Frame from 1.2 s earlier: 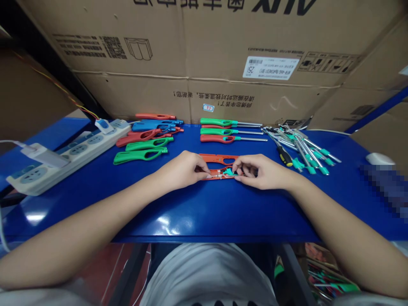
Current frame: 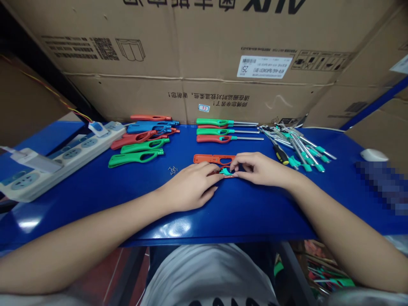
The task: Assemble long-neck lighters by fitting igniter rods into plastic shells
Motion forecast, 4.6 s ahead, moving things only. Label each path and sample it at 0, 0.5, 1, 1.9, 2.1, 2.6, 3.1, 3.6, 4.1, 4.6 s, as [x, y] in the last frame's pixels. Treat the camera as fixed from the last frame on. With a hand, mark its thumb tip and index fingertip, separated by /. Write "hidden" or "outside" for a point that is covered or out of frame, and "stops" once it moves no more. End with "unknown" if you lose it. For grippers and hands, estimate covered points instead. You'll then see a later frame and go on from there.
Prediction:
red long-neck lighter body with metal igniter rod: [226, 173] [225, 173] [225, 173] [225, 175] [225, 175] [221, 171] [220, 171] [220, 171] [220, 167] [219, 167]
red plastic lighter shell cover: [215, 159] [217, 159] [221, 155] [220, 172] [219, 172] [218, 169] [216, 168] [216, 168] [216, 165] [214, 165]
left hand: [216, 188]/[226, 179] [201, 177]/[206, 169] [204, 163]/[211, 151] [205, 178]/[208, 171] [204, 179]/[208, 172] [208, 175]/[203, 172] [209, 177]/[210, 165] [212, 178]/[213, 164] [207, 173]/[205, 168] [204, 172]/[204, 165]
right hand: [235, 174]/[232, 173] [236, 163]/[233, 162] [238, 152]/[238, 155] [230, 181]/[225, 168] [229, 180]/[223, 168] [228, 174]/[232, 172] [227, 169]/[228, 168] [225, 177]/[221, 169] [229, 171]/[221, 159] [225, 169]/[224, 158]

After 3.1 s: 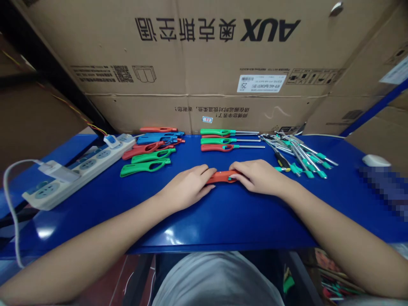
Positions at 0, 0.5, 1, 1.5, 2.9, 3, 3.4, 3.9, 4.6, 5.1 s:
red long-neck lighter body with metal igniter rod: [224, 178] [224, 179] [225, 175] [223, 175] [219, 180] [219, 180] [220, 182] [232, 180] [240, 183] [242, 189]
red plastic lighter shell cover: [221, 176] [221, 176] [221, 173] [218, 173] [212, 178] [212, 177] [215, 181] [226, 180] [233, 184] [235, 188]
black and yellow screwdriver: [282, 162] [282, 162] [282, 162] [282, 162] hidden hidden hidden hidden [284, 156] [253, 149]
left hand: [214, 185]/[215, 173] [218, 186]/[218, 173] [213, 181]/[210, 176] [209, 180]/[209, 174] [214, 183]/[200, 190] [215, 183]/[203, 192] [214, 188]/[208, 190] [218, 192]/[222, 178] [216, 193]/[222, 182] [216, 197]/[224, 185]
right hand: [231, 177]/[232, 176] [230, 185]/[225, 177] [233, 179]/[225, 167] [229, 177]/[228, 166] [232, 181]/[231, 179] [233, 180]/[231, 179] [234, 180]/[232, 181] [245, 177]/[247, 178] [281, 164]/[287, 164] [248, 151]/[248, 151]

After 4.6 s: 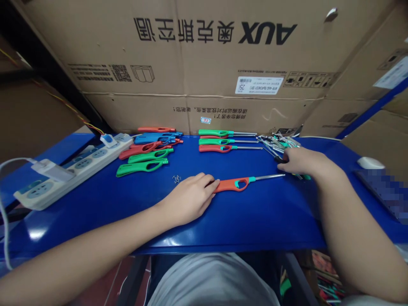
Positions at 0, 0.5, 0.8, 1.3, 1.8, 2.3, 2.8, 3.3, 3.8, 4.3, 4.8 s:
red long-neck lighter body with metal igniter rod: [237, 184] [239, 189] [227, 195] [237, 190] [243, 186] [243, 186] [243, 186] [243, 185] [236, 186] [237, 188] [232, 188]
red plastic lighter shell cover: [229, 184] [232, 189] [225, 195] [231, 191] [235, 186] [235, 186] [235, 186] [235, 185] [232, 186] [231, 187] [228, 187]
black and yellow screwdriver: [280, 157] [251, 150] [220, 178] [227, 165] [250, 150] [249, 151] [249, 152] [231, 150] [224, 153] [230, 151] [229, 154]
small metal screw: hidden hidden hidden [188, 164] [214, 166] [214, 171] [213, 174] [219, 190] [218, 198] [219, 183] [221, 183]
left hand: [213, 194]/[219, 183] [213, 198]/[221, 185] [220, 205]/[224, 193] [222, 205]/[227, 193] [220, 182]/[218, 165] [215, 174]/[215, 174] [215, 177]/[216, 177] [223, 193]/[223, 194] [224, 192]/[223, 194] [220, 196]/[224, 180] [222, 196]/[226, 181]
right hand: [278, 165]/[284, 165] [245, 152]/[245, 152] [217, 182]/[212, 178] [223, 168]/[221, 163] [255, 136]/[248, 146] [253, 137]/[247, 148] [250, 140]/[247, 150] [220, 159]/[218, 149] [220, 165]/[217, 135] [222, 160]/[226, 134] [221, 166]/[223, 139]

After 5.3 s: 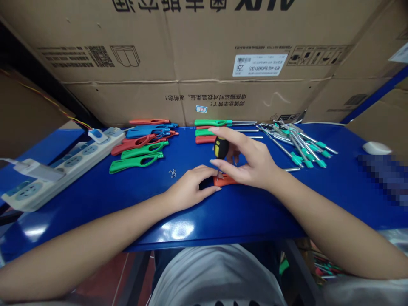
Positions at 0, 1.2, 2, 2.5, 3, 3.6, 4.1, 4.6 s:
red long-neck lighter body with metal igniter rod: [231, 181] [232, 180] [237, 181] [221, 184] [229, 182] [238, 180] stops
red plastic lighter shell cover: [227, 180] [228, 180] [231, 180] [219, 183] [225, 181] [233, 180] stops
black and yellow screwdriver: [221, 149] [225, 144] [224, 149] [217, 159] [226, 153] [223, 145] [233, 150] [227, 150]
right hand: [216, 166]/[211, 132] [223, 157]/[215, 125] [216, 165]/[210, 137] [207, 172]/[202, 144] [214, 162]/[208, 139] [223, 144]/[212, 127] [218, 154]/[219, 134] [225, 147]/[212, 119]

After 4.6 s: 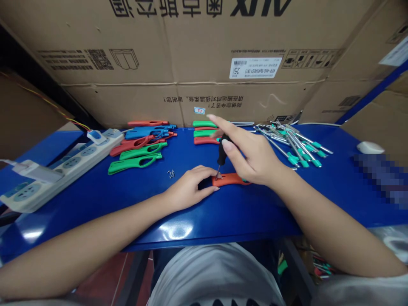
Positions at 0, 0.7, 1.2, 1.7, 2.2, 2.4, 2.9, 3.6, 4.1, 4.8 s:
right hand: [221, 147]/[208, 121] [224, 150]/[208, 126] [224, 147]/[205, 133] [216, 156]/[208, 139] [214, 158]/[209, 141] [226, 147]/[205, 130] [217, 151]/[204, 137] [223, 146]/[205, 131] [222, 150]/[204, 138] [224, 148]/[205, 135]

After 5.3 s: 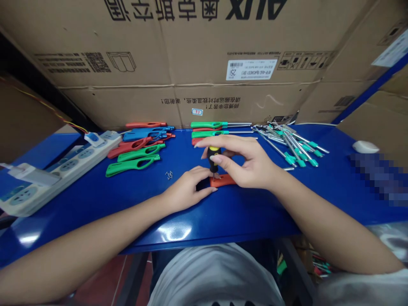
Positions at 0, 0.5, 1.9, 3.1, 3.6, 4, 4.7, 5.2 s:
red long-neck lighter body with metal igniter rod: [228, 181] [232, 182] [231, 179] [215, 129] [217, 129] [216, 129] stops
red plastic lighter shell cover: [225, 180] [228, 181] [224, 180] [211, 129] [212, 130] [211, 130] [207, 130] [207, 130]
black and yellow screwdriver: [214, 156] [217, 156] [230, 139] [295, 120] [292, 121] [287, 126] [275, 149] [277, 156]
left hand: [217, 189]/[220, 180] [217, 189]/[222, 181] [209, 186]/[215, 174] [204, 131]/[208, 130] [206, 131]/[209, 130] [204, 132]/[208, 128] [171, 131]/[169, 132] [142, 142]/[132, 139]
right hand: [214, 158]/[198, 147] [213, 158]/[202, 153] [222, 133]/[217, 126] [284, 119]/[288, 123] [279, 119]/[280, 124] [274, 123]/[275, 129] [277, 157]/[267, 150] [270, 155]/[266, 151]

